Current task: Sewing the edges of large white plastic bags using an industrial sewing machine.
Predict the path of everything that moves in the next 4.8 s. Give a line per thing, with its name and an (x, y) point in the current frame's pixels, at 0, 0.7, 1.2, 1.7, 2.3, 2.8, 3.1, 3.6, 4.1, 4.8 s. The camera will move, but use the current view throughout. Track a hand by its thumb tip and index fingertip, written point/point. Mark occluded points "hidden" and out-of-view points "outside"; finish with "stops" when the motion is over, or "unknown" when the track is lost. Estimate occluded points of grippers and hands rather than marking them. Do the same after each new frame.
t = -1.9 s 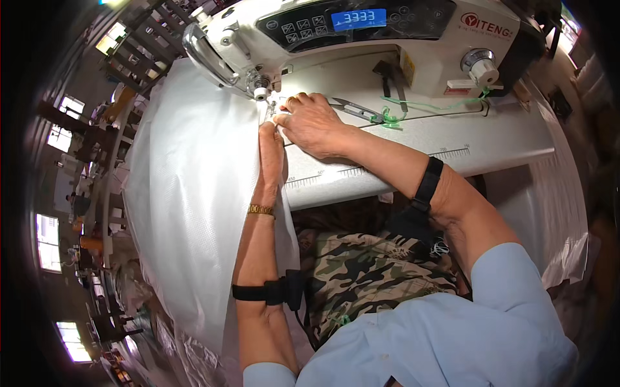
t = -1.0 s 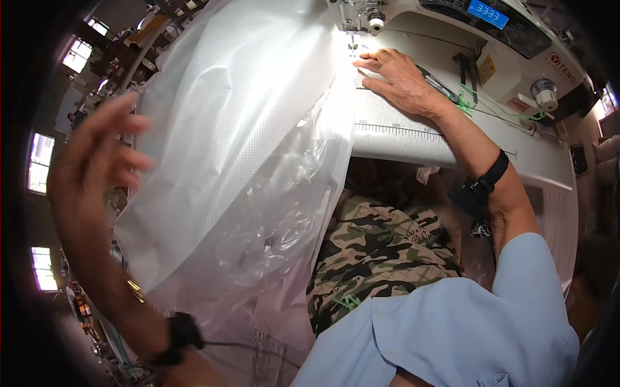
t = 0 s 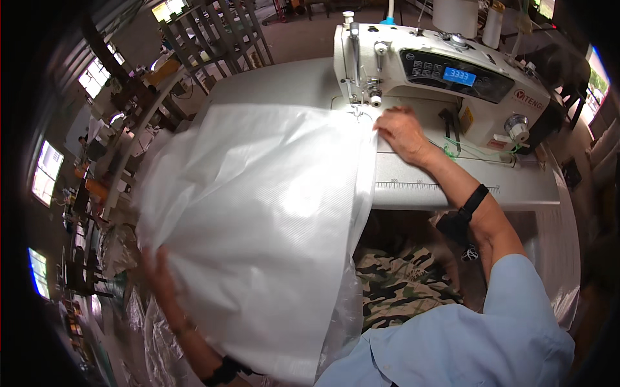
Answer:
large white woven plastic bag with clear liner: (266, 218) (261, 225) (247, 231) (268, 248) (265, 232) (252, 240) (255, 233) (267, 238) (272, 248) (269, 266)
left hand: (159, 247)/(148, 242) (377, 317)/(387, 299) (166, 283)/(165, 263) (156, 250)/(152, 231) (184, 269)/(178, 252) (300, 306)/(268, 293) (264, 318)/(234, 306) outside (329, 316)/(328, 305) outside/(141, 385)
right hand: (377, 133)/(376, 132) (288, 205)/(280, 185) (348, 281)/(328, 272) (447, 268)/(438, 267) (304, 215)/(305, 216) (256, 324)/(236, 297) (245, 358)/(206, 331) (322, 261)/(318, 271) (336, 261)/(335, 279) (391, 232)/(373, 236)

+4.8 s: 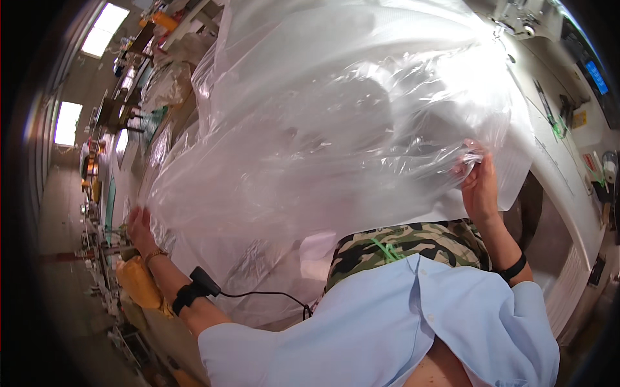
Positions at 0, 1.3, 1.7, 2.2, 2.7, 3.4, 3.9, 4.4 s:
large white woven plastic bag with clear liner: (339, 116) (345, 141) (351, 92) (368, 72) (370, 59) (403, 77) (424, 68) (432, 82)
left hand: (128, 223)/(124, 218) (187, 290)/(186, 291) (220, 192)/(221, 186) (305, 75)/(303, 43) (224, 27)/(228, 17) (368, 198)/(377, 181) (452, 124)/(443, 120) (481, 133)/(478, 140)
right hand: (480, 154)/(458, 148) (489, 191)/(485, 198) (486, 143)/(499, 132) (449, 95)/(456, 73) (455, 74)/(461, 61) (401, 190)/(383, 194) (392, 212)/(398, 209) (515, 183)/(511, 186)

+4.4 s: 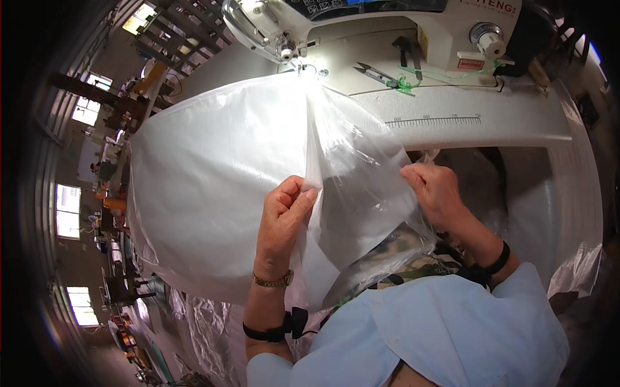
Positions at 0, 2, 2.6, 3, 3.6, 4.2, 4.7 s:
large white woven plastic bag with clear liner: (257, 189) (257, 181) (256, 173) (255, 186) (247, 184) (235, 189) (239, 178)
left hand: (314, 189)/(318, 193) (283, 183)/(286, 193) (281, 168)/(272, 180) (296, 177)/(288, 191) (304, 181)/(295, 189) (299, 186)/(302, 193) (283, 185)/(272, 205)
right hand: (403, 175)/(409, 176) (301, 233)/(306, 231) (285, 258)/(280, 253) (409, 172)/(417, 171) (401, 192)/(412, 204) (308, 234)/(331, 224) (301, 223)/(310, 210)

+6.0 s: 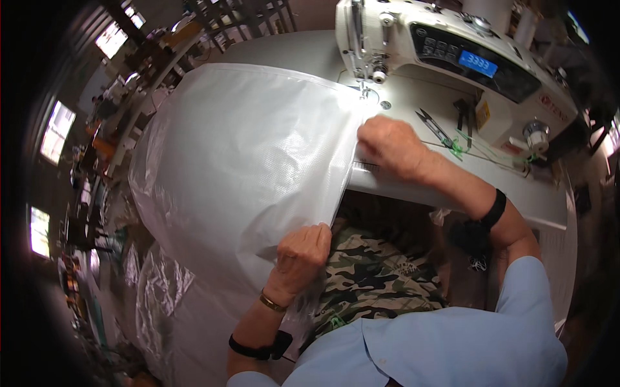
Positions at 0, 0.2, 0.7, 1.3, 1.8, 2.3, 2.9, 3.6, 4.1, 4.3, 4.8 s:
large white woven plastic bag with clear liner: (247, 169) (246, 172) (250, 174) (249, 181) stops
right hand: (363, 152)/(364, 146) (371, 122)/(368, 115) (376, 122)/(364, 118) (367, 169)/(357, 168) (369, 153)/(360, 143) (368, 162)/(353, 161) (374, 123)/(366, 123) (370, 141)/(363, 140) (366, 140)/(363, 139) (367, 141)/(363, 140) (370, 126)/(369, 121)

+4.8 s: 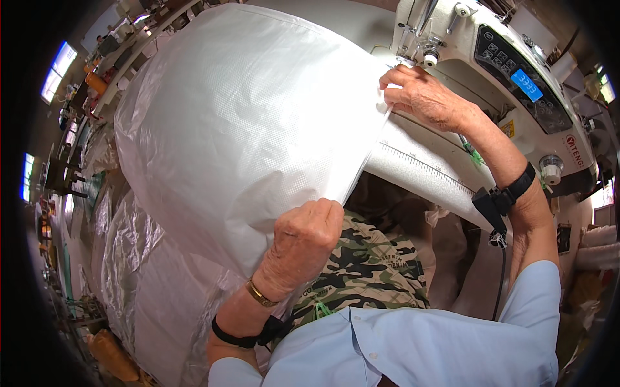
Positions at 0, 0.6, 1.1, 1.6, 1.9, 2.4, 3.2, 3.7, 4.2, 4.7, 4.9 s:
left hand: (327, 217)/(327, 223) (333, 237)/(352, 205) (334, 232)/(345, 197) (349, 213)/(348, 204) (348, 204)/(344, 205) (328, 209)/(334, 197) (335, 207)/(346, 182) (338, 202)/(352, 172) (342, 192)/(353, 165) (368, 196)/(370, 187) (366, 198)/(369, 188)
right hand: (395, 109)/(395, 103) (397, 106)/(390, 102) (387, 101)/(386, 97) (394, 104)/(395, 99) (396, 107)/(389, 100) (390, 103)/(390, 102) (359, 169)/(359, 161) (365, 154)/(362, 149) (384, 104)/(385, 105) (390, 109)/(388, 106) (385, 106)/(394, 90)

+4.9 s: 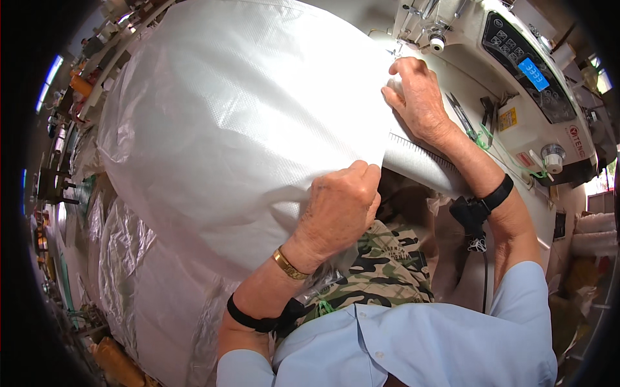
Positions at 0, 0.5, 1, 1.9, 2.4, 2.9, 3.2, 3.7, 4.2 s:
large white woven plastic bag with clear liner: (247, 131) (247, 131) (247, 135) (252, 121) (256, 102) (239, 108) (250, 109) (249, 132) (236, 146)
left hand: (369, 190)/(372, 179) (366, 188)/(372, 172) (381, 182)/(387, 169) (375, 163)/(374, 170) (369, 119)/(368, 122) (370, 78)/(367, 80) (356, 130)/(347, 95) (282, 77)/(286, 58) (286, 74)/(285, 58)
right hand: (384, 92)/(394, 75) (385, 93)/(401, 81) (388, 91)/(396, 86) (394, 88)/(391, 84) (388, 90)/(385, 82) (386, 87)/(384, 76) (387, 91)/(390, 80) (315, 219)/(320, 211) (305, 211)/(305, 215)

